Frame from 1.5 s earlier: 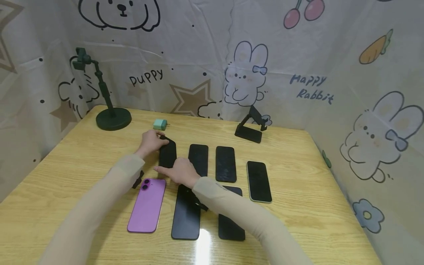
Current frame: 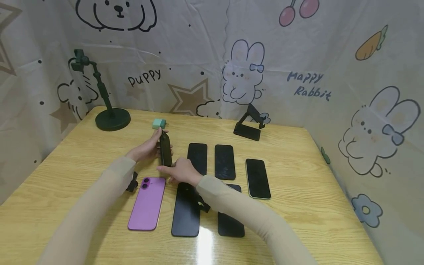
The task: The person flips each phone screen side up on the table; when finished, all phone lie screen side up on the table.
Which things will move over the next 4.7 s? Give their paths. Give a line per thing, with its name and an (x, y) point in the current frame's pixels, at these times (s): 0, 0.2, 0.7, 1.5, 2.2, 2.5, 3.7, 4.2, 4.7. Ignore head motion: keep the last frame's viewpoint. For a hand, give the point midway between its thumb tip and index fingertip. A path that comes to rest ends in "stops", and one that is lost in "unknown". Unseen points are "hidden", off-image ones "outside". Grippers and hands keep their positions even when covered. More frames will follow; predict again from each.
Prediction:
left hand: (166, 130) (164, 128) (164, 128) (160, 137) (160, 137) (157, 141) (159, 143) stops
right hand: (165, 173) (166, 170) (167, 166) (175, 170) stops

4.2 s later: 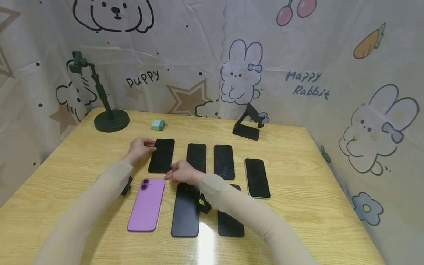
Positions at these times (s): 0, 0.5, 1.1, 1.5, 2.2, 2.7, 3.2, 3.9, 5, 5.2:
black smartphone: (231, 215) (231, 215) (231, 215) (231, 215) (231, 215) (231, 215) (231, 209) stops
left hand: (157, 145) (158, 145) (158, 147) (160, 140) (218, 167) (225, 185) (224, 192) (223, 193) (228, 190) (228, 191)
right hand: (170, 170) (172, 171) (169, 170) (177, 169) (232, 194) (236, 215) (232, 216) (229, 222) (231, 225) (230, 228)

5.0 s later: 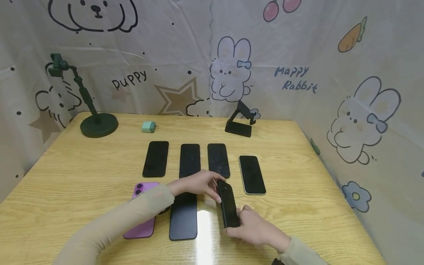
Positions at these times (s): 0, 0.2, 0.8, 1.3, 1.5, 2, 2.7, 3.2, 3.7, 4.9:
black smartphone: (229, 204) (228, 206) (227, 209) (230, 211) (230, 211) (228, 213) stops
right hand: (228, 224) (227, 227) (225, 226) (228, 229) (230, 229) (236, 230) stops

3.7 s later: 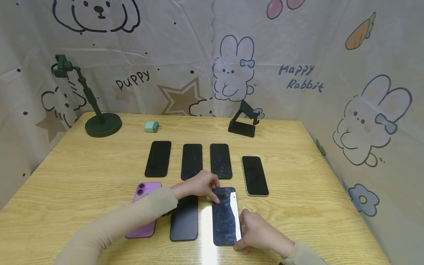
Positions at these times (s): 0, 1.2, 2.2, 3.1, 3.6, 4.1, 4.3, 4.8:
left hand: (219, 193) (220, 193) (221, 193) (214, 187) (183, 185) (178, 192) stops
right hand: (235, 234) (236, 232) (236, 233) (223, 227) (195, 225) (192, 219) (192, 218) (190, 215)

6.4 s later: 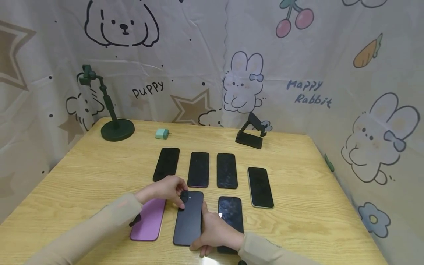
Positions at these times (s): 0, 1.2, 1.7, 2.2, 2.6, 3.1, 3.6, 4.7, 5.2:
black smartphone: (188, 218) (188, 217) (188, 215) (190, 213) (190, 213) (192, 212) (192, 213) stops
left hand: (186, 197) (189, 194) (191, 193) (193, 192) (193, 190) (195, 191) stops
right hand: (197, 221) (195, 222) (185, 222) (183, 223) (184, 224) (186, 228) (188, 239) (189, 236) (191, 235)

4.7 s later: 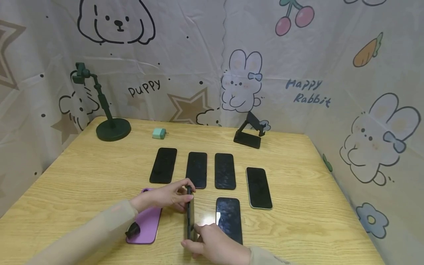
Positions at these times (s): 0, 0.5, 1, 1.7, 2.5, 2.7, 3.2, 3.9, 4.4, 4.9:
left hand: (195, 192) (194, 191) (190, 194) (188, 198) stops
right hand: (186, 239) (188, 238) (194, 231) (198, 240) (196, 239) (198, 236) (199, 233) (200, 230) stops

